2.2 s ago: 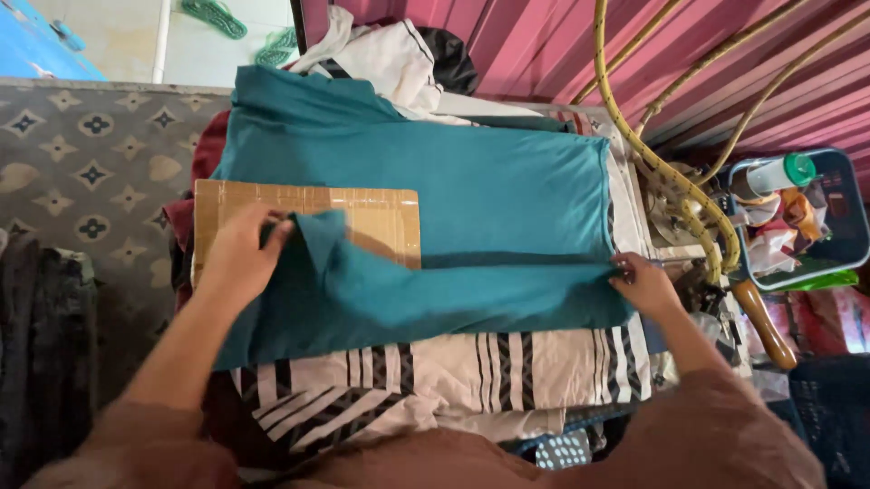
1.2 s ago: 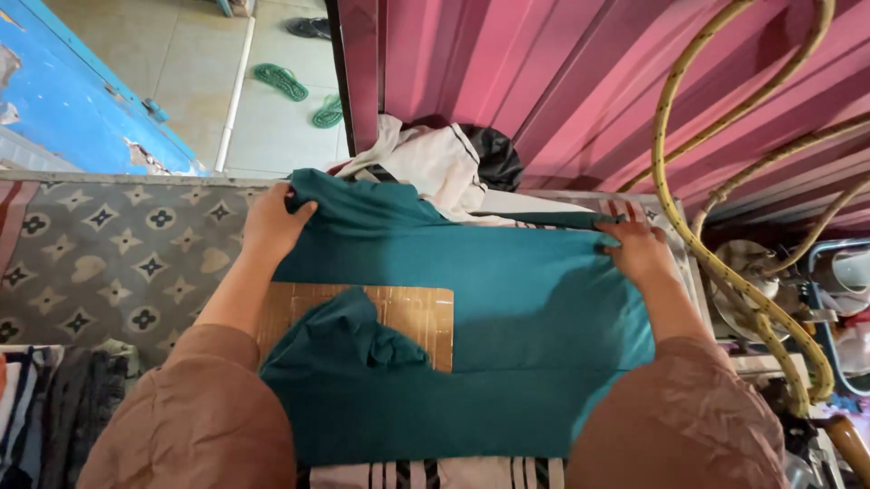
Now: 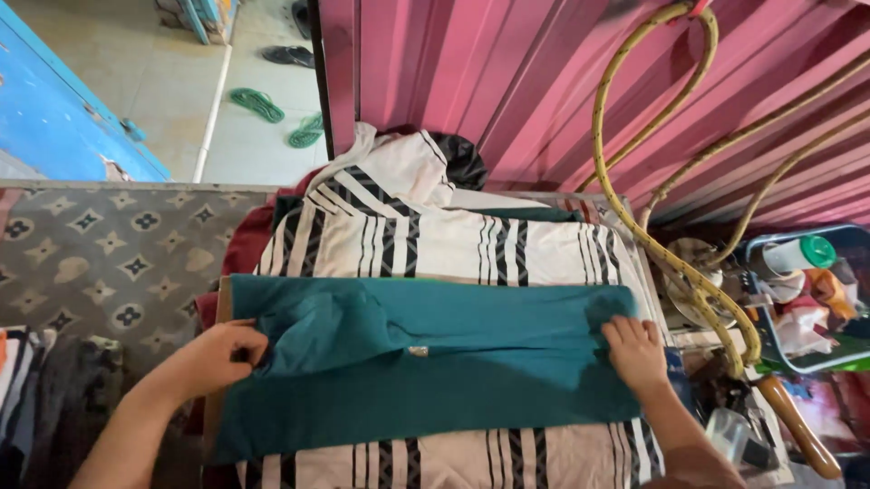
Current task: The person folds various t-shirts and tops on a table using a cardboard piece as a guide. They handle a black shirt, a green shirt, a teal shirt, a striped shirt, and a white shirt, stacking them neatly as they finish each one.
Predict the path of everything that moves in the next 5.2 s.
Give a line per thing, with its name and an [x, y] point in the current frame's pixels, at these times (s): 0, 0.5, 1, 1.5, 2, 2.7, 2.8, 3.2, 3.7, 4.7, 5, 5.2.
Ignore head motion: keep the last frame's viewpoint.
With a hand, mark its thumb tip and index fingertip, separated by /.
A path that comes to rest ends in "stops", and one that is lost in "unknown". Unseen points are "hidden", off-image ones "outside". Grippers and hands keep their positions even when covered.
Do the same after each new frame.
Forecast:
teal t-shirt with green print: [428, 364] [432, 356] [431, 357] [397, 357] [326, 352] [336, 363] [350, 371] outside outside outside outside outside
cardboard folding board: [222, 306] [222, 306] [222, 306] [222, 306] [222, 306] [92, 435] [79, 453] outside outside outside outside outside
left hand: [247, 368]/[238, 361] [345, 332]/[344, 287] [338, 363]/[349, 320] [364, 390]/[365, 341] [374, 331]/[377, 311] [278, 464]/[260, 415] [220, 450]/[226, 413] outside outside outside outside outside
right hand: [611, 343]/[604, 324] [591, 306]/[604, 281] [605, 328]/[613, 324] [561, 337]/[569, 325] [371, 408]/[368, 363] [406, 359]/[404, 334] [426, 366]/[416, 326] [232, 387]/[203, 338] outside outside outside outside

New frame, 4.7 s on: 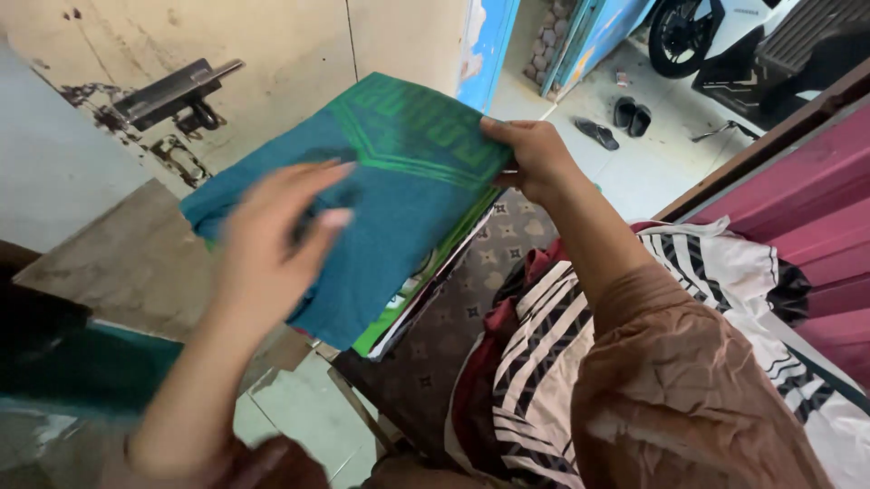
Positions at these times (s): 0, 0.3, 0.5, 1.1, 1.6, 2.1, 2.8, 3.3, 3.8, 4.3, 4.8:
teal t-shirt with green print: [360, 197] [358, 199] [360, 198] [339, 166] [339, 166] [339, 166] hidden hidden hidden hidden hidden
cardboard folding board: [256, 277] [254, 288] [255, 296] [365, 342] [638, 330] [562, 325] [554, 291] stops
white shirt with black stripes: [571, 340] [571, 340] [571, 340] [571, 340] [749, 428] [687, 419] [689, 423] [689, 396] [687, 403] [669, 396] [673, 406]
left hand: [339, 224]/[334, 183] [278, 308]/[292, 324] [252, 337]/[263, 349] outside/[505, 472] [496, 409]/[471, 400] [498, 451]/[498, 443] [543, 452]/[552, 462] [616, 341]/[613, 325] [565, 331]/[572, 292] [649, 239]/[644, 223] [658, 244]/[664, 229]
right hand: [487, 123]/[482, 134] [488, 116]/[481, 133] [494, 112]/[490, 124] [509, 370]/[531, 345] [590, 365]/[597, 343] [517, 360]/[547, 320] outside outside outside [835, 439]/[841, 419] [853, 474]/[856, 463]

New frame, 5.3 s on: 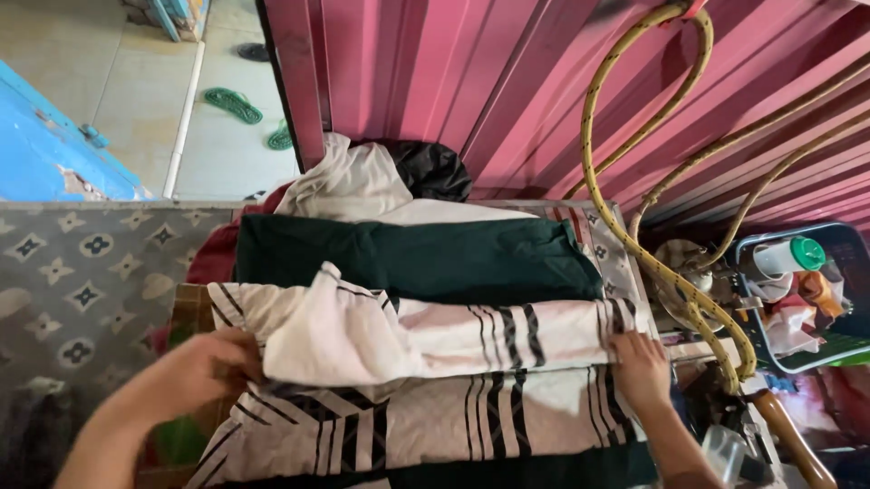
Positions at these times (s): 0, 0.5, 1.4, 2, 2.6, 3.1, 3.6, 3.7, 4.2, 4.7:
white shirt with black stripes: [428, 374] [441, 374] [416, 375] [423, 374] [420, 375] [399, 378] [397, 379] [405, 377] [408, 380] [323, 386]
left hand: [242, 381]/[250, 375] [327, 324]/[310, 259] [267, 401]/[283, 355] [376, 421]/[393, 354] [376, 419]/[394, 350] [370, 427]/[389, 356] [372, 425]/[388, 356] [371, 426]/[388, 358] [376, 404]/[360, 366] [296, 352]/[312, 345]
right hand: [618, 359]/[611, 340] [625, 377]/[614, 356] [617, 350]/[637, 327] [645, 339]/[651, 328] [618, 355]/[647, 352] [489, 372]/[511, 333] [524, 391]/[536, 376] [513, 400]/[517, 385] [560, 381]/[570, 374] [356, 434]/[344, 391]

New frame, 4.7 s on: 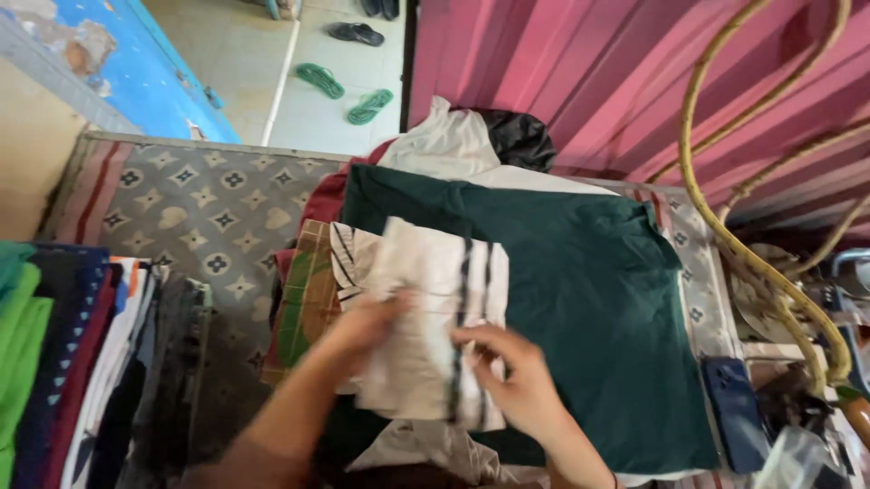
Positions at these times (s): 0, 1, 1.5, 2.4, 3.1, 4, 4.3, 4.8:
cardboard folding board: [302, 306] [329, 354] [347, 387] [511, 248] hidden outside outside [339, 41]
white shirt with black stripes: [428, 326] [400, 321] [404, 343] [437, 349] outside outside outside outside
left hand: [406, 294]/[414, 293] [356, 232]/[345, 204] [326, 281]/[336, 269] [386, 258]/[376, 242] outside outside outside [310, 486]/[301, 477]
right hand: [459, 368]/[450, 331] [317, 384]/[302, 351] [452, 418]/[431, 388] [508, 295]/[506, 267] outside [33, 157]/[50, 161] [3, 85]/[18, 85] [491, 161]/[488, 177]

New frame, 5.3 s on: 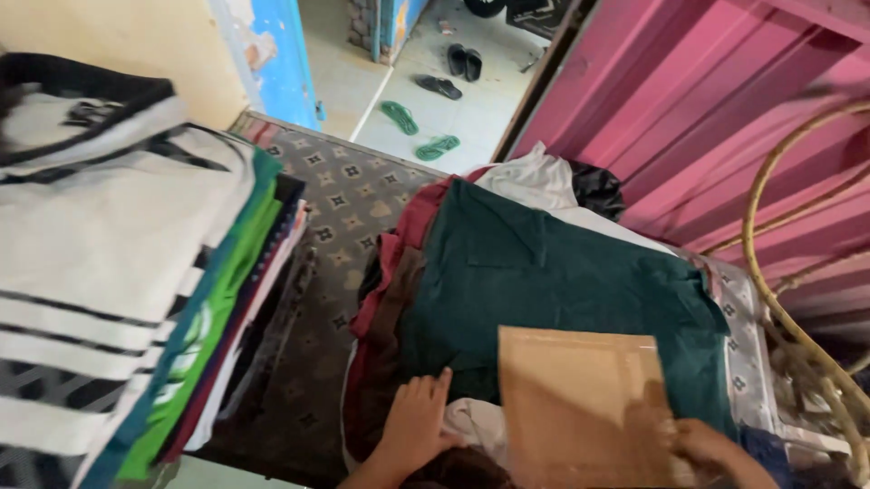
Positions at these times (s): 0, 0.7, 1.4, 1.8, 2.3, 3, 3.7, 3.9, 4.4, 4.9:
cardboard folding board: [585, 410] [546, 386] [598, 401] [484, 324] [490, 317] stops
dark green t-shirt with orange print: [557, 299] [516, 292] [549, 297] [552, 284] [535, 265] [633, 334] [660, 299] [647, 295] [629, 275] [631, 302]
left hand: [458, 436]/[445, 379] [440, 405]/[445, 362] [442, 486]/[440, 463] [450, 475]/[462, 457] [442, 477]/[449, 448] [471, 463]/[497, 435] [504, 334]/[493, 279] [485, 330]/[474, 277] [505, 184]/[486, 160] [458, 294]/[459, 287]
right hand: [661, 451]/[657, 450] [516, 261]/[507, 247] [574, 350]/[575, 333] [473, 266]/[476, 250] [465, 261]/[471, 240] [573, 481]/[558, 429] [688, 410]/[701, 385] [682, 410]/[693, 385] [705, 282]/[693, 261] [738, 389]/[738, 372]

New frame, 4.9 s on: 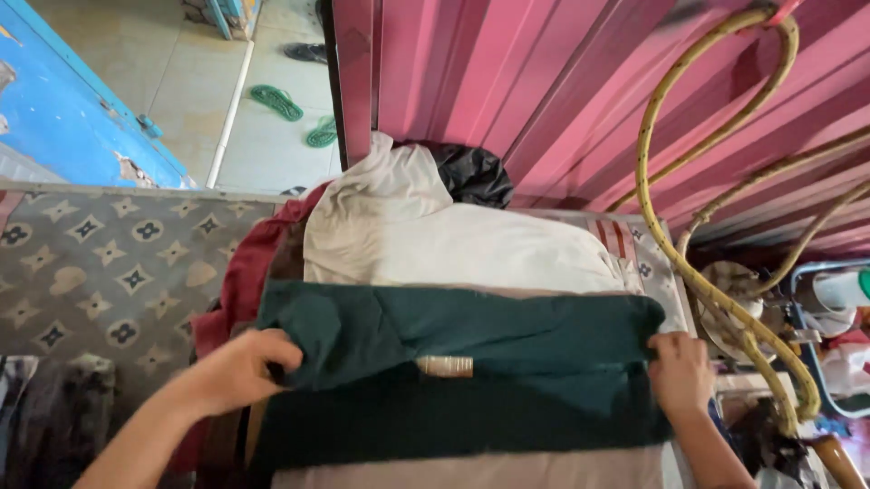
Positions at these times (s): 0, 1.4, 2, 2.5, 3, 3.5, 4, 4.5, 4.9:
dark green t-shirt with orange print: [462, 380] [460, 383] [436, 384] [352, 383] [361, 381] [448, 406] [380, 420] hidden outside
left hand: [288, 384]/[286, 374] [361, 424]/[346, 359] [346, 441]/[325, 392] [374, 375]/[385, 349] [325, 440]/[273, 390] outside/[279, 469] [291, 464]/[287, 460] unknown
right hand: [655, 359]/[651, 342] [631, 360]/[657, 342] [615, 387]/[618, 372] [377, 461]/[381, 410] [447, 375]/[465, 348] [527, 349]/[524, 326] [436, 330]/[434, 308] unknown

